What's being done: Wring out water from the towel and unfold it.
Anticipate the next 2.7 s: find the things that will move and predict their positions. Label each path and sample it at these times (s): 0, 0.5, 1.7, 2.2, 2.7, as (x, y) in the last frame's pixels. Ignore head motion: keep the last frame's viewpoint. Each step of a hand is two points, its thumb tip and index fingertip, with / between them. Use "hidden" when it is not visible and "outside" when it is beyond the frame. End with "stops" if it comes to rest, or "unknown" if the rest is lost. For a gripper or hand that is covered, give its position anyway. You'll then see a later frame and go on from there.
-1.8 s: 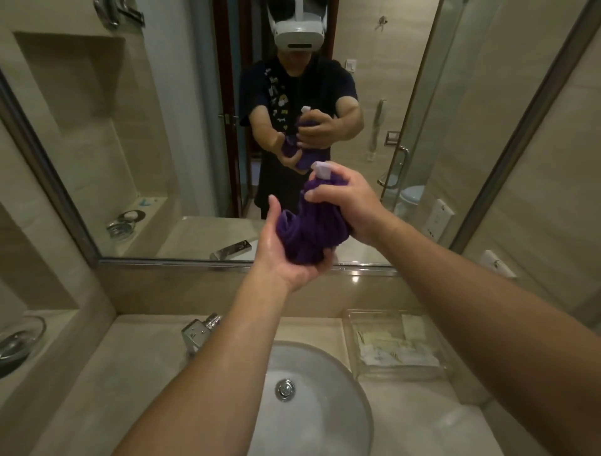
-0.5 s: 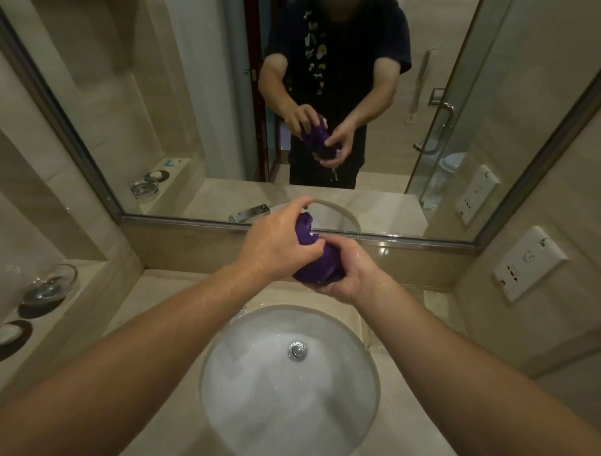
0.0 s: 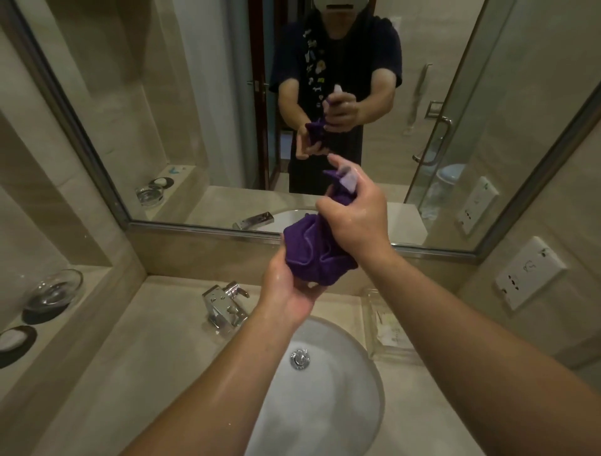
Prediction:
purple towel: (317, 243) (324, 202) (353, 246) (324, 239) (307, 224)
left hand: (296, 234)/(320, 239) (319, 186)/(346, 178) (366, 239)/(353, 241) (332, 237)/(319, 236) (277, 187)/(289, 197)
right hand: (319, 200)/(324, 162) (309, 174)/(304, 165) unknown

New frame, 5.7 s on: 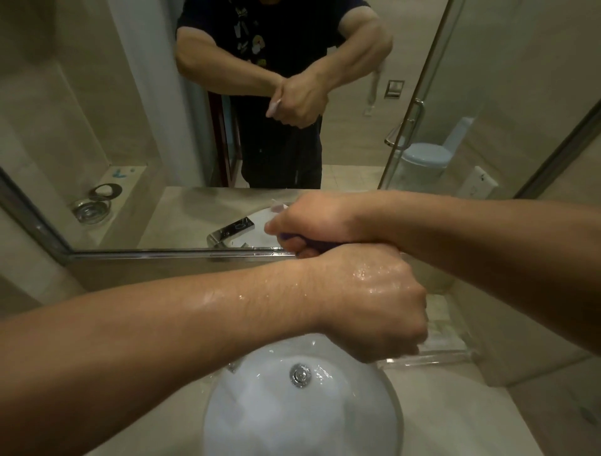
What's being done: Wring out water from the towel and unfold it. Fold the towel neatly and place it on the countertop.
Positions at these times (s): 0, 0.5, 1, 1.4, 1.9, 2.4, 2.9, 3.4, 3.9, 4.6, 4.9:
purple towel: (317, 245) (311, 268) (378, 233) (382, 230) (536, 306) (579, 228) outside outside outside hidden hidden
right hand: (271, 226)/(293, 238) (269, 237)/(286, 257) (329, 172)/(345, 216) (478, 103)/(496, 144) (555, 28)/outside outside unknown

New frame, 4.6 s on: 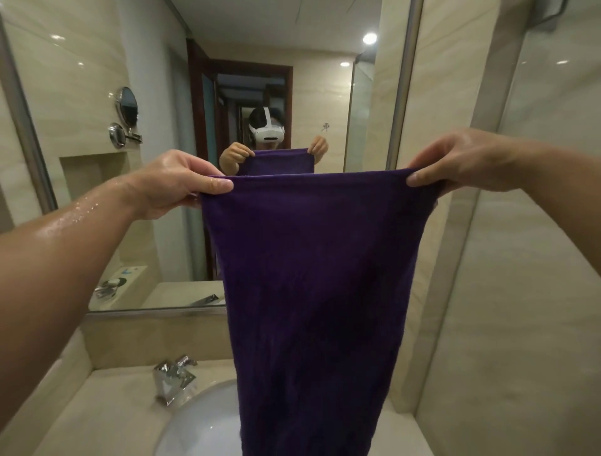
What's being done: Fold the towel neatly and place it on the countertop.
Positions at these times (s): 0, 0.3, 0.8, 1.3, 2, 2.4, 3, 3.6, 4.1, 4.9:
purple towel: (317, 306) (333, 336) (368, 313) (401, 277) outside outside outside outside outside outside
left hand: (234, 187)/(234, 190) (248, 198)/(244, 203) (293, 182)/(289, 187) (329, 175)/(326, 183) outside outside outside (306, 417)/(305, 427) (303, 411)/(305, 418) (307, 408)/(311, 411)
right hand: (408, 182)/(399, 184) (425, 182)/(425, 196) (440, 176)/(449, 186) (479, 168)/(492, 177) outside outside outside (423, 421)/(423, 420) (407, 414)/(409, 411) (400, 415)/(400, 415)

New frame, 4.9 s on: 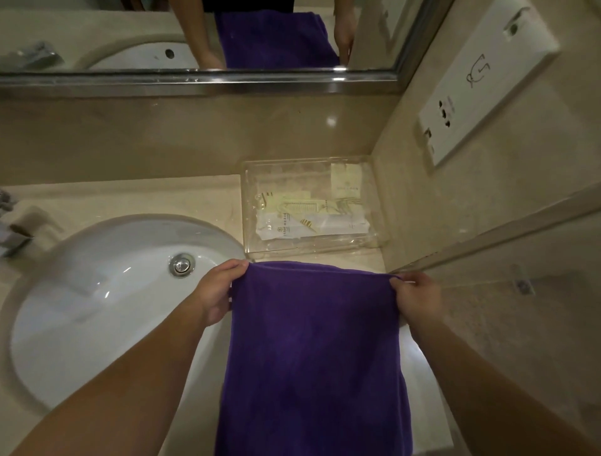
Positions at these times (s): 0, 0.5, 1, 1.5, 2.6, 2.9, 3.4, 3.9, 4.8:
purple towel: (315, 362) (312, 361) (316, 387) outside hidden hidden (377, 403) (420, 452) outside
left hand: (249, 264)/(256, 268) (246, 267)/(250, 267) (226, 282)/(227, 285) (80, 318)/(74, 339) unknown
right hand: (393, 279)/(393, 278) (382, 279)/(385, 280) (405, 299)/(409, 300) (502, 337)/(512, 324) unknown

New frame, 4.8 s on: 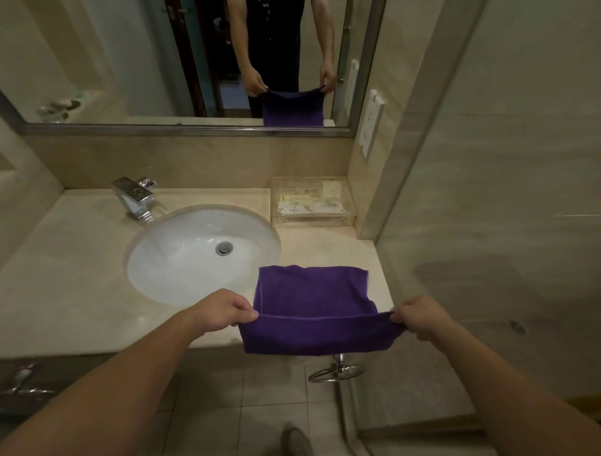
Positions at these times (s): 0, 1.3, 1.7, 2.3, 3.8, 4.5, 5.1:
purple towel: (317, 312) (314, 295) (315, 294) (313, 296) (315, 296) (303, 266) (229, 165)
left hand: (256, 312)/(256, 320) (259, 261)/(256, 270) (260, 261)/(257, 271) (261, 259)/(257, 269) (273, 260)/(270, 258) (251, 241)/(253, 238) (160, 135)/(160, 136)
right hand: (397, 320)/(394, 323) (365, 261)/(359, 263) (367, 261)/(362, 262) (371, 267)/(367, 273) (368, 267)/(370, 268) (364, 255)/(360, 255) (308, 150)/(303, 150)

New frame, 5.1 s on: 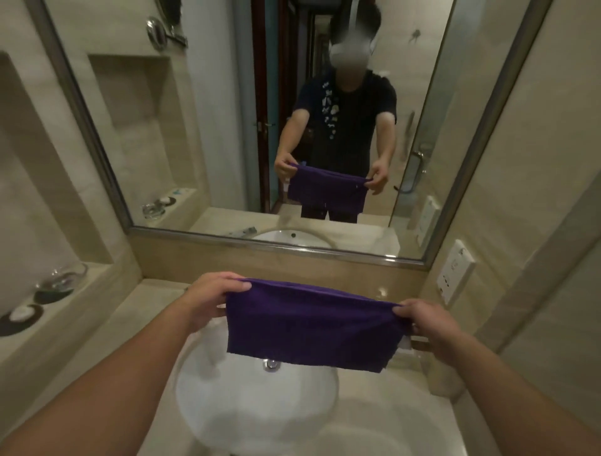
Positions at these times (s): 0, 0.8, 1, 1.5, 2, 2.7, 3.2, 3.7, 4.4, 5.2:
purple towel: (313, 325) (265, 294) (261, 304) (265, 269) (274, 245) (301, 234) (330, 239) (372, 275) (393, 280) (367, 329)
left hand: (254, 291)/(252, 287) (220, 244)/(219, 247) (250, 240)/(247, 242) (255, 198)/(272, 213) (249, 205)/(255, 186) (283, 190)/(289, 181) (305, 173)/(313, 173) (347, 244)/(353, 240) (370, 276)/(370, 269) (338, 335)/(337, 332)
right hand: (396, 315)/(390, 315) (338, 265)/(333, 263) (303, 257)/(297, 257) (271, 204)/(269, 213) (288, 196)/(269, 195) (350, 194)/(343, 196) (386, 184)/(372, 188) (417, 251)/(409, 256) (422, 274)/(412, 266) (382, 303)/(380, 303)

